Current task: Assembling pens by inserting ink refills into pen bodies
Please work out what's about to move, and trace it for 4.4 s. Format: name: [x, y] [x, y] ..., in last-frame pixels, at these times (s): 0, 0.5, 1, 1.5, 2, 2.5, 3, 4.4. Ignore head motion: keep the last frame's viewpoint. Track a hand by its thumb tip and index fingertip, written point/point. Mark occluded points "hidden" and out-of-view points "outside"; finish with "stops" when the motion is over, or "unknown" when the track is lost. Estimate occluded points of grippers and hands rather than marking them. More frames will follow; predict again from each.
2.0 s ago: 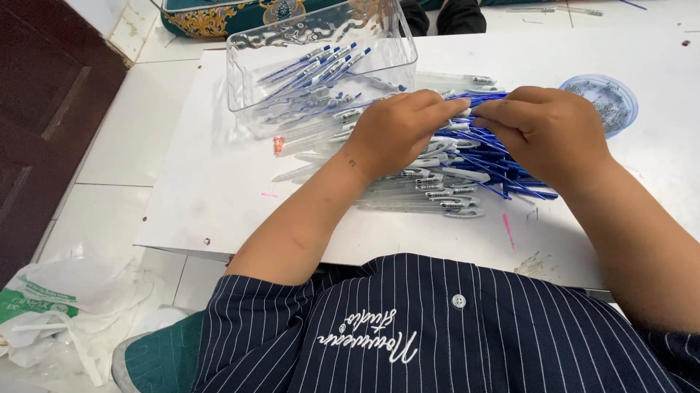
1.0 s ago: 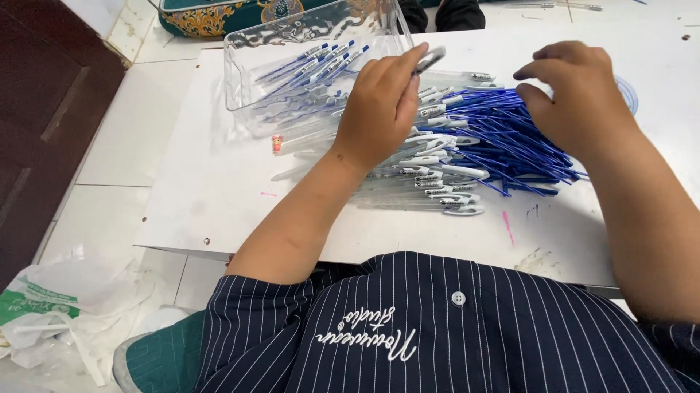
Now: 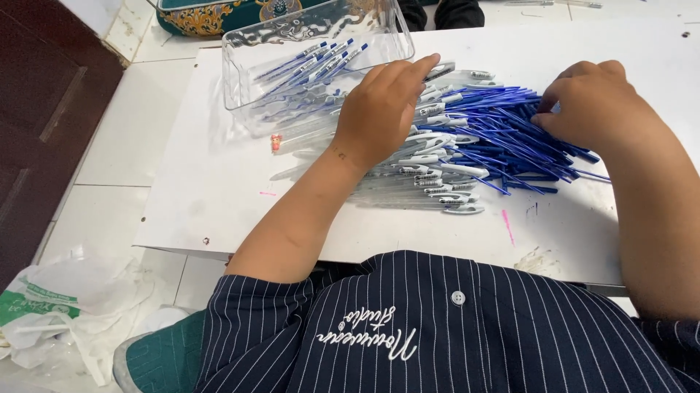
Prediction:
clear pen body with white clip: [435, 72] [440, 78] [441, 80] [447, 78] [456, 84] [465, 97] [470, 95] hidden
short blue pen plunger: hidden hidden [534, 85] [529, 53] [500, 80] [495, 94] [493, 93] hidden
left hand: [415, 90]/[435, 59] [419, 94]/[439, 65] [422, 98]/[441, 68] [424, 99]/[449, 64] [424, 104]/[457, 70] [422, 108]/[464, 86] [432, 105]/[465, 87] [378, 71]/[378, 58]
right hand: [537, 116]/[544, 113] [540, 121]/[548, 119] [547, 104]/[558, 102] [547, 64]/[548, 59] [529, 78]/[525, 75] [514, 88]/[513, 89] [504, 94]/[500, 91] [572, 40]/[570, 47]

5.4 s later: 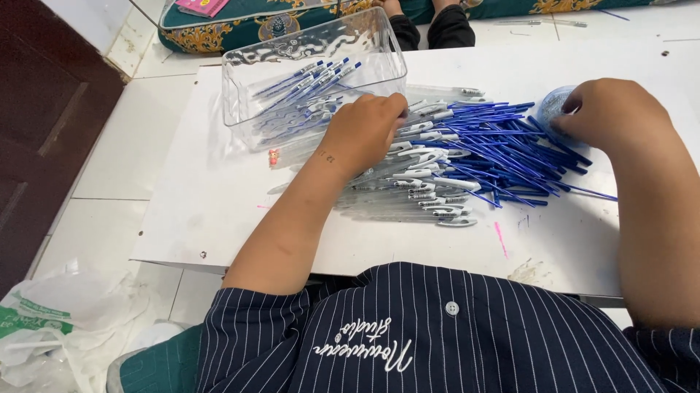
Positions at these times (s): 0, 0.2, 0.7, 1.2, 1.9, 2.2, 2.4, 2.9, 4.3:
clear pen body with white clip: hidden [412, 111] [420, 105] [430, 100] [448, 111] [451, 113] [452, 114] [454, 113] [446, 112]
left hand: [397, 124]/[397, 123] [404, 124]/[405, 117] [406, 115]/[403, 113] [420, 118]/[423, 97] [428, 129]/[440, 108] [432, 131]/[442, 111] [431, 132]/[442, 115] [434, 132]/[443, 117] [427, 124]/[437, 106]
right hand: [559, 124]/[568, 121] [562, 120]/[565, 119] [582, 95]/[581, 97] [558, 92]/[553, 89] [503, 104]/[500, 98] [498, 108]/[495, 99] [502, 103]/[502, 94] [495, 108]/[492, 99] [485, 116]/[478, 109]

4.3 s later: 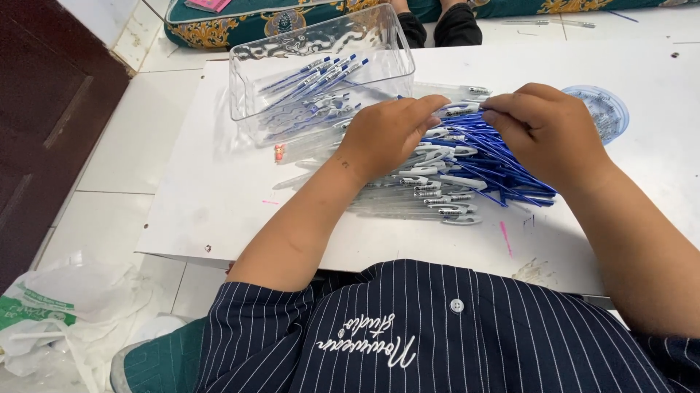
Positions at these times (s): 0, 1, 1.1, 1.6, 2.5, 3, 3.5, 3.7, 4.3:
clear pen body with white clip: [453, 110] [465, 121] [444, 89] [436, 80] [445, 93] [457, 107] [459, 113] [461, 125] [457, 107]
short blue pen plunger: hidden hidden hidden hidden [501, 95] [491, 103] [488, 112] [490, 109] [498, 101]
left hand: [434, 122]/[444, 104] [434, 123]/[446, 118] [419, 101]/[427, 91] [420, 99]/[421, 85] [429, 111]/[434, 95] [437, 122]/[445, 106] [436, 128]/[447, 112] [441, 136]/[448, 125] [435, 120]/[442, 105]
right hand: [492, 114]/[485, 108] [477, 128]/[496, 76] [555, 76]/[590, 26] [547, 119]/[547, 115] [517, 98]/[509, 89] [507, 105]/[502, 97] [494, 117]/[492, 111] [487, 131]/[485, 118] [499, 109]/[505, 114]

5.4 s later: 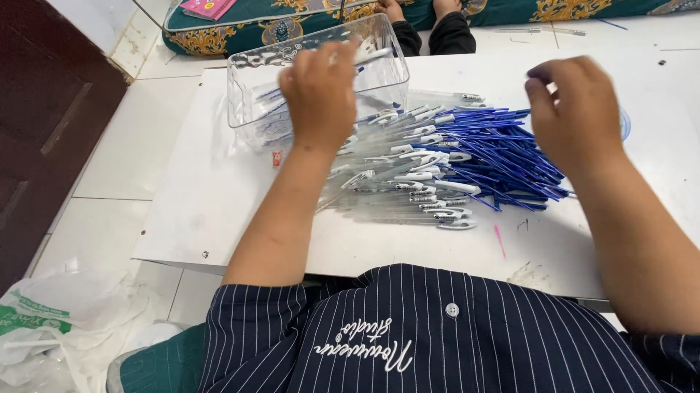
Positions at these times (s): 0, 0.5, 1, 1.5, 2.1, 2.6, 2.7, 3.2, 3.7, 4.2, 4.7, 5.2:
clear pen body with white clip: hidden hidden hidden [421, 129] [446, 123] [457, 136] [456, 136] [460, 146] [403, 88] [429, 112] [432, 115] [445, 120]
left hand: [352, 71]/[363, 46] [420, 148]/[409, 157] [413, 149]/[387, 151] [415, 130]/[399, 131] [441, 133]/[445, 117] [451, 140]/[463, 121] [451, 140]/[463, 121] [446, 148]/[464, 136] [410, 98]/[412, 81] [417, 125]/[430, 105] [421, 128]/[433, 112] [416, 135]/[445, 114]
right hand: [531, 85]/[529, 80] [542, 96]/[550, 99] [578, 131]/[594, 136] [577, 115]/[589, 116] [504, 113]/[496, 105] [477, 135]/[468, 131] [475, 135]/[469, 131] [474, 139]/[480, 132] [521, 111]/[528, 103] [476, 151]/[477, 144] [487, 150]/[485, 148] [482, 133]/[478, 123]

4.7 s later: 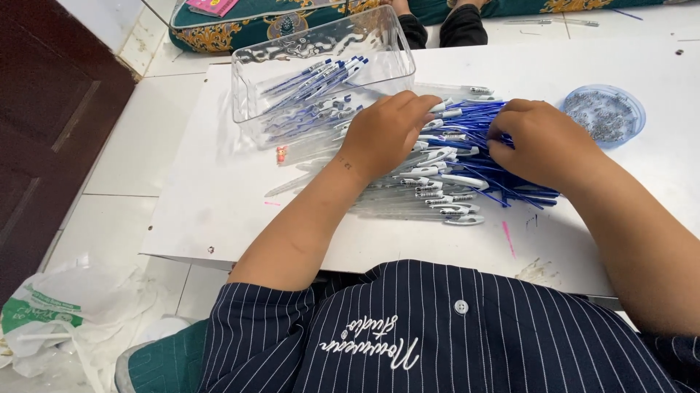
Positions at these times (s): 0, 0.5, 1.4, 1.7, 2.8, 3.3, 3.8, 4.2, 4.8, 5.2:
clear pen body with white clip: [437, 107] [450, 111] [447, 113] [456, 128] [438, 98] [442, 95] [453, 106] [447, 102] [460, 118] [460, 118]
thin blue ink refill: hidden [472, 105] [475, 103] [473, 123] hidden hidden hidden hidden hidden hidden
short blue pen plunger: hidden hidden hidden hidden hidden [518, 83] [493, 103] [494, 90] [521, 99] [514, 105]
left hand: [426, 121]/[438, 103] [421, 128]/[450, 106] [416, 123]/[449, 108] [444, 138]/[460, 114] [429, 112]/[434, 98] [427, 108]/[436, 90] [433, 121]/[446, 100] [428, 119]/[443, 94] [436, 132]/[460, 115] [443, 130]/[460, 112]
right hand: [494, 142]/[492, 140] [489, 125]/[484, 115] [507, 110]/[496, 106] [483, 127]/[474, 111] [541, 127]/[540, 131] [534, 92]/[530, 90] [512, 109]/[496, 99] [511, 107]/[494, 91] [501, 117]/[502, 103] [493, 121]/[495, 104]

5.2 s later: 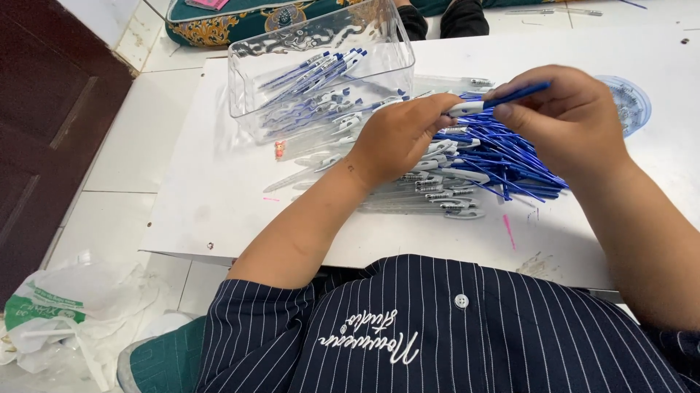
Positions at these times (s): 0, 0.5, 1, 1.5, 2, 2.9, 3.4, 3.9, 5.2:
clear pen body with white clip: [462, 109] [460, 103] [462, 114] [461, 116] [467, 122] [463, 116] [464, 115] [374, 41] hidden
short blue pen plunger: [517, 95] [499, 95] [490, 112] [487, 114] hidden hidden hidden hidden hidden
left hand: [444, 122]/[461, 103] [446, 119]/[456, 100] [445, 125]/[456, 110] [435, 131]/[455, 112] [440, 129]/[457, 122] [437, 133]/[455, 113] [447, 129]/[456, 114] [343, 62]/[370, 33] [416, 140]/[397, 142]
right hand: [495, 112]/[498, 94] [509, 94]/[516, 84] [504, 93]/[524, 129] [497, 107]/[502, 112] [498, 98]/[515, 139] [496, 114]/[491, 111] [497, 112]/[495, 109] [541, 68]/[538, 57] [588, 106]/[592, 100]

